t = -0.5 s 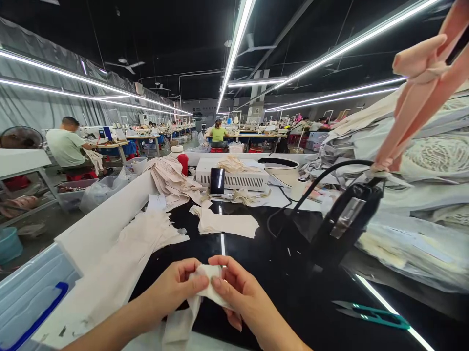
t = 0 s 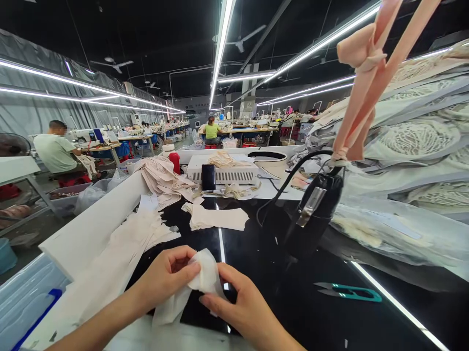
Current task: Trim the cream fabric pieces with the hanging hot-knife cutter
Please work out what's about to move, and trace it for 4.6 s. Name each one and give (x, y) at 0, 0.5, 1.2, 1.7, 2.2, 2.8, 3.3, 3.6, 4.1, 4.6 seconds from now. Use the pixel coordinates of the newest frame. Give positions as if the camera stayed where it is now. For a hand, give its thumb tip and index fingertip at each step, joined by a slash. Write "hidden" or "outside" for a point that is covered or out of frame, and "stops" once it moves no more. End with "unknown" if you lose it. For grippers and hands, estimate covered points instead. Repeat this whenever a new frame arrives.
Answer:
black hot-knife cutter: (314, 210) (314, 210) (314, 210) (314, 210) (305, 214) (284, 214) (282, 215) (279, 215) stops
cream fabric piece: (196, 285) (196, 305) (225, 312) (204, 315) (199, 316) (193, 318) (193, 317) (191, 318) stops
left hand: (205, 265)/(200, 273) (211, 268)/(202, 277) (226, 272)/(232, 273) (248, 317)/(254, 323) (260, 317)/(258, 308) (266, 324)/(262, 307) (262, 319)/(259, 308) (262, 324)/(259, 308) (259, 322)/(256, 303) (260, 328)/(256, 304)
right hand: (200, 298)/(197, 281) (198, 325)/(203, 324) (261, 328)/(267, 336) (318, 306)/(317, 288) (278, 226)/(293, 217) (270, 223)/(279, 210) (267, 225)/(276, 212) stops

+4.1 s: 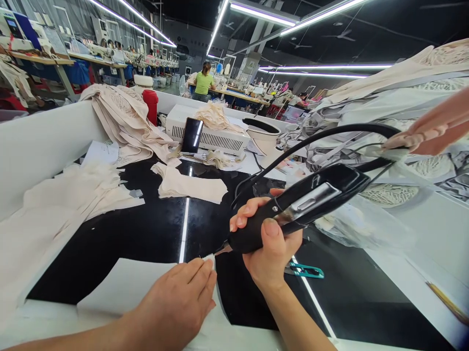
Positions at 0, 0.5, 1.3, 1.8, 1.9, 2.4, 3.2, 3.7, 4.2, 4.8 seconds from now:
black hot-knife cutter: (300, 206) (303, 205) (295, 207) (293, 209) (288, 211) (320, 213) (389, 265) (378, 260) (379, 272) (401, 288)
cream fabric piece: (144, 287) (143, 287) (144, 286) (143, 287) (142, 287) (136, 280) (143, 268) (142, 272) (143, 269) (141, 266)
left hand: (217, 294)/(216, 271) (216, 294)/(216, 271) (218, 292)/(215, 271) (215, 292)/(215, 272) (214, 292)/(215, 272) (206, 273)/(206, 259) (217, 302)/(219, 285) (216, 303)/(220, 287) (215, 298)/(221, 285) (208, 295)/(212, 290)
right hand: (262, 214)/(271, 195) (264, 212)/(273, 194) (256, 214)/(267, 195) (252, 217)/(262, 197) (251, 218)/(259, 197) (267, 217)/(280, 198) (307, 260)/(317, 227) (295, 252)/(307, 226) (298, 261)/(309, 235) (303, 271)/(320, 241)

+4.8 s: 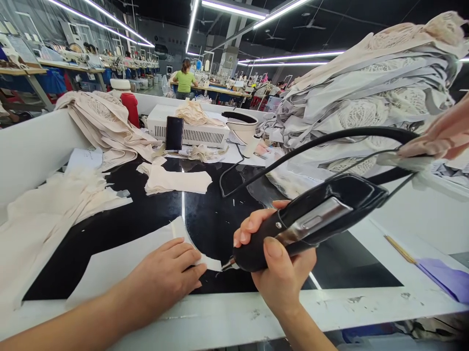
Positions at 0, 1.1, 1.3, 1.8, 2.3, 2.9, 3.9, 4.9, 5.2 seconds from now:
black hot-knife cutter: (311, 221) (290, 202) (289, 205) (286, 210) (301, 212) (293, 204) (257, 191) (246, 186) (247, 190)
cream fabric piece: (136, 259) (138, 260) (137, 260) (137, 259) (138, 259) (163, 246) (161, 273) (157, 272) (157, 273)
left hand: (200, 275)/(204, 270) (198, 278)/(204, 271) (197, 278)/(205, 271) (200, 277)/(205, 268) (200, 276)/(204, 267) (184, 257)/(193, 256) (186, 256)/(197, 243) (180, 259)/(192, 243) (182, 261)/(192, 242)
right hand: (262, 230)/(276, 206) (245, 211)/(259, 192) (248, 213)/(263, 195) (248, 225)/(258, 200) (253, 220)/(265, 198) (251, 212)/(269, 195) (225, 200)/(237, 195) (215, 197)/(229, 192) (214, 200)/(226, 194)

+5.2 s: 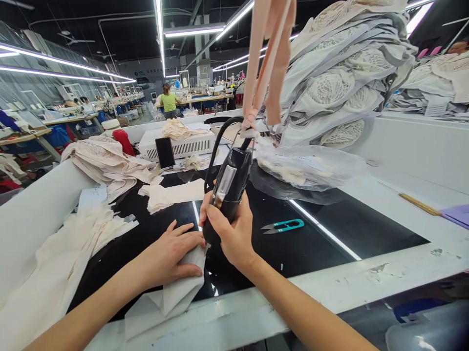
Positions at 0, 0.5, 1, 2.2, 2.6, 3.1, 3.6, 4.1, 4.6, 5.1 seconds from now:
black hot-knife cutter: (229, 188) (230, 194) (233, 192) (264, 203) (267, 197) (229, 174) (226, 175) (234, 179) (246, 179) (233, 187)
cream fabric piece: (176, 290) (174, 290) (177, 286) (189, 273) stops
left hand: (197, 272)/(204, 251) (198, 274)/(207, 248) (194, 263)/(200, 242) (185, 247)/(196, 250) (185, 253)/(198, 249) (187, 254)/(199, 249) (187, 254)/(198, 248) (185, 255)/(198, 249) (195, 256)/(202, 254) (192, 265)/(203, 264)
right hand: (202, 204)/(213, 196) (199, 214)/(212, 201) (201, 212)/(216, 199) (223, 220)/(233, 198) (221, 216)/(231, 193) (191, 187)/(205, 173) (190, 189)/(202, 175) (195, 192)/(208, 178) (205, 194)/(218, 179) (197, 200)/(213, 187)

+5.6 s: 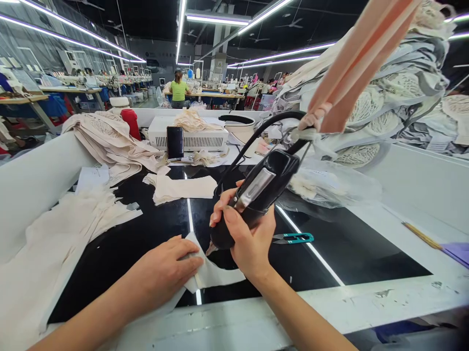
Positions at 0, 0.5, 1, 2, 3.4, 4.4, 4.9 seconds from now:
black hot-knife cutter: (255, 193) (258, 197) (304, 219) (282, 210) (295, 165) stops
cream fabric piece: (189, 274) (189, 276) (190, 265) (178, 266) (196, 245) (186, 189) (183, 184)
left hand: (194, 264)/(202, 267) (192, 265)/(202, 266) (209, 277)/(214, 277) (203, 281)/(216, 277) (199, 200)/(200, 204) (173, 187)/(171, 183) (92, 195)/(90, 202)
right hand: (220, 202)/(239, 191) (225, 206)/(244, 196) (256, 227)/(279, 219) (240, 221)/(261, 208) (202, 249)/(195, 234) (200, 177)/(202, 172) (194, 195)/(188, 196)

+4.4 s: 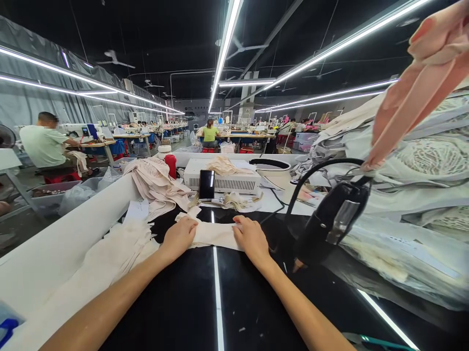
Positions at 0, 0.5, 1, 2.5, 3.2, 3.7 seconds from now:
cream fabric piece: hidden (98, 282) (93, 291) (174, 342) (183, 333) outside
left hand: (201, 229)/(199, 225) (131, 228)/(128, 234) (117, 236)/(117, 243) (182, 283)/(183, 297) (201, 279)/(191, 297) outside
right hand: (229, 223)/(232, 217) (223, 245)/(216, 244) (196, 277)/(188, 283) (195, 308)/(186, 296) outside/(204, 337) (249, 322)/(238, 314)

